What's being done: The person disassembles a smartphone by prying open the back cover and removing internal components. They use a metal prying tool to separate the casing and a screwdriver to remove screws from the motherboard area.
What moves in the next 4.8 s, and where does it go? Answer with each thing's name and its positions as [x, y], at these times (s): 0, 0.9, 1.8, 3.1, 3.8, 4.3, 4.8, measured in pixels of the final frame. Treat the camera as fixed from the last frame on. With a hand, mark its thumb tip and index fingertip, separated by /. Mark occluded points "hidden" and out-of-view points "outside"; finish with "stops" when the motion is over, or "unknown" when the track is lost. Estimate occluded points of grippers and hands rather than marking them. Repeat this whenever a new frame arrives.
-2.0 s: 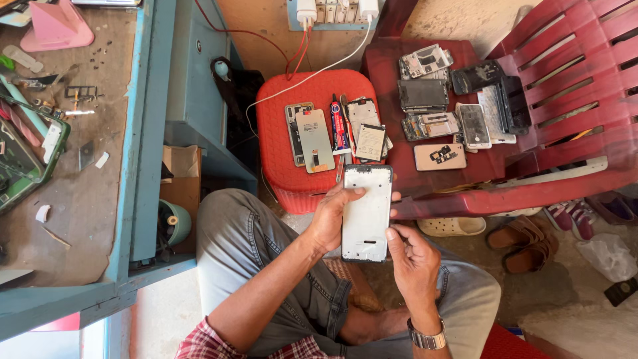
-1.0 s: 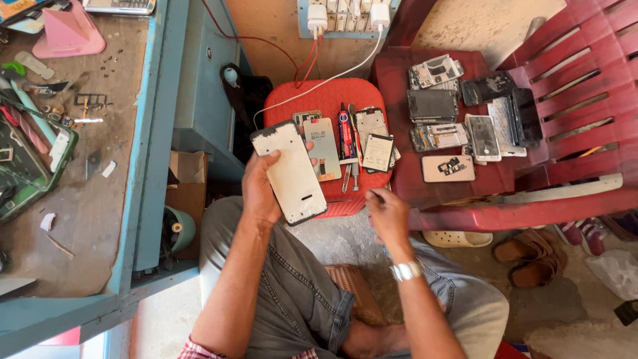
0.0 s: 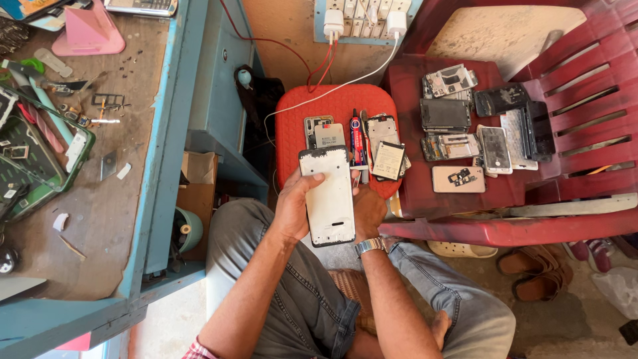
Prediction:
white phone frame with black rim: [327, 196] [330, 201] [324, 197] [345, 256] [323, 224] stops
flat metal prying tool: hidden hidden [357, 190] [418, 328] [412, 166] [414, 166] [411, 155]
left hand: [320, 177]/[333, 157] [321, 183]/[335, 162] [316, 177]/[337, 158] [340, 230]/[355, 219] [319, 197]/[333, 183] [319, 198]/[332, 183] [322, 201]/[337, 185]
right hand: [349, 190]/[355, 196] [347, 192]/[355, 198] [349, 201]/[350, 201] [396, 283]/[385, 280] [398, 171]/[406, 179] [398, 171]/[405, 167] [399, 165]/[404, 161]

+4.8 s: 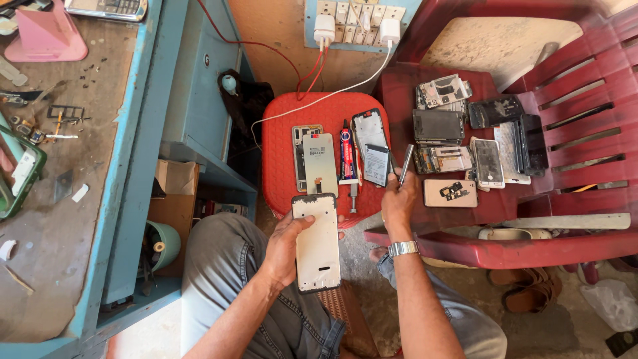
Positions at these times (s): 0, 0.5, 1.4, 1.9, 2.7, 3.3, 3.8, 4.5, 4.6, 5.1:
white phone frame with black rim: [317, 242] [319, 245] [327, 253] [328, 260] [330, 263] [336, 266] stops
silver-white phone midframe: [372, 143] [403, 137] [358, 290] [357, 309] [358, 314] [377, 331] [366, 335] [372, 336] [373, 336] [370, 321]
flat metal prying tool: [406, 166] [421, 166] [398, 300] [399, 319] [399, 324] outside [392, 358] outside outside outside
left hand: [313, 216]/[329, 199] [315, 217]/[331, 202] [341, 241]/[340, 219] [345, 253]/[347, 225] [345, 259]/[349, 227] [341, 247]/[354, 229] [343, 249]/[354, 231] stops
right hand: [393, 175]/[399, 170] [403, 172]/[408, 170] [380, 317]/[371, 305] [379, 335]/[374, 324] [379, 341]/[374, 331] [419, 343]/[425, 350] [407, 342]/[412, 353] [407, 351]/[410, 349] stops

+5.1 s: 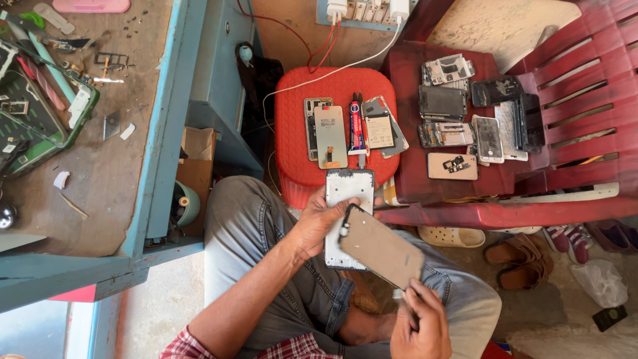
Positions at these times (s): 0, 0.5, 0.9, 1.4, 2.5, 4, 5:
white phone frame with black rim: [348, 217] [346, 217] [347, 220] [330, 213] [313, 243] [309, 237] [234, 261]
silver-white phone midframe: [381, 248] [396, 247] [413, 228] [379, 159] [383, 138] [373, 204] [355, 249]
flat metal prying tool: [408, 309] [436, 284] [447, 265] [401, 186] [411, 159] [410, 231] [394, 281]
left hand: [353, 201]/[364, 188] [352, 201]/[359, 187] [353, 202]/[363, 187] [334, 194]/[348, 179] [289, 194]/[336, 196] [276, 187]/[325, 193] [239, 238]/[213, 216]
right hand: [403, 295]/[410, 295] [413, 295]/[412, 287] [427, 273]/[421, 270] [388, 187]/[388, 190] [396, 160]/[396, 161] [396, 246]/[392, 239] [378, 295]/[375, 287]

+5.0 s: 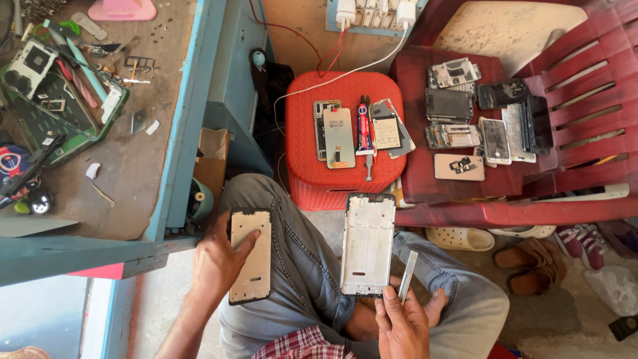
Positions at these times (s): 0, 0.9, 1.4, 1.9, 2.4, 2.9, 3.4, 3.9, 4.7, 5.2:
silver-white phone midframe: [367, 245] [337, 301] [347, 326] [348, 329] [348, 329] [350, 329] [350, 330] [355, 320] [352, 317] [350, 317]
flat metal prying tool: [407, 277] [434, 292] [426, 293] [420, 306] [414, 310] [421, 305] [420, 316] [447, 284] [422, 314] [419, 315]
left hand: [256, 233]/[231, 211] [350, 267]/[351, 264] [362, 284]/[365, 286] [366, 288]/[364, 280] [366, 287]/[363, 275] [368, 288]/[364, 273] [368, 290]/[365, 275] [369, 287]/[377, 275] [366, 284]/[369, 275] [365, 284]/[366, 274]
right hand: [391, 291]/[387, 283] [428, 298]/[420, 291] [408, 287]/[408, 279] [398, 295]/[404, 287] [393, 294]/[403, 289] [399, 293]/[405, 287] [398, 298]/[408, 293] [447, 278]/[434, 276] [400, 303]/[410, 295] [396, 302]/[407, 294]

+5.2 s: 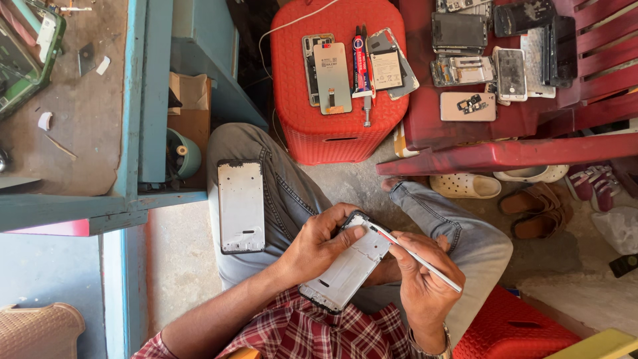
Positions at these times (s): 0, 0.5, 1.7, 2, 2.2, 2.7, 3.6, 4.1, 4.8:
flat metal prying tool: [417, 258] [401, 267] [388, 276] [391, 275] [389, 274] [382, 272] [381, 271] [376, 269] [370, 261]
left hand: [361, 231]/[363, 221] [360, 232]/[363, 227] [357, 233]/[363, 229] [357, 234]/[363, 229] [357, 233]/[362, 227] [356, 231]/[361, 227] [354, 229]/[362, 224] [352, 230]/[359, 222] [346, 224]/[353, 217]
right hand: [393, 246]/[404, 238] [380, 253]/[394, 244] [370, 266]/[372, 258] [371, 262]/[379, 252] [372, 259]/[380, 250] [371, 263]/[373, 252] [371, 263]/[370, 253] [367, 268]/[365, 253] [365, 257]/[362, 246]

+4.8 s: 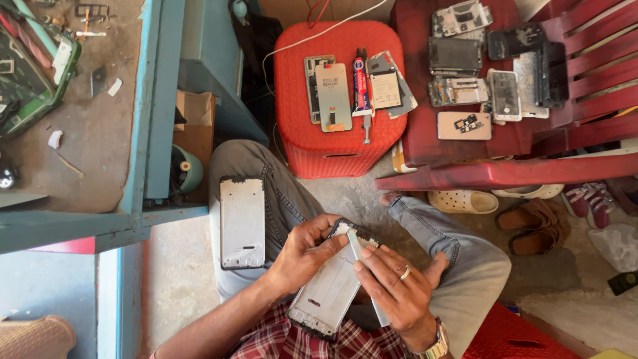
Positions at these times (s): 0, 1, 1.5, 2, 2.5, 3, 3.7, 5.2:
flat metal prying tool: [368, 277] [378, 283] [383, 280] [366, 282] [370, 279] [372, 281] [369, 253] [352, 265]
right hand: [363, 273]/[360, 262] [366, 268]/[370, 264] [368, 266]/[375, 256] [363, 278]/[359, 263] [365, 277]/[359, 263] [368, 280]/[362, 266] [360, 241]/[362, 225] [365, 241]/[363, 235]

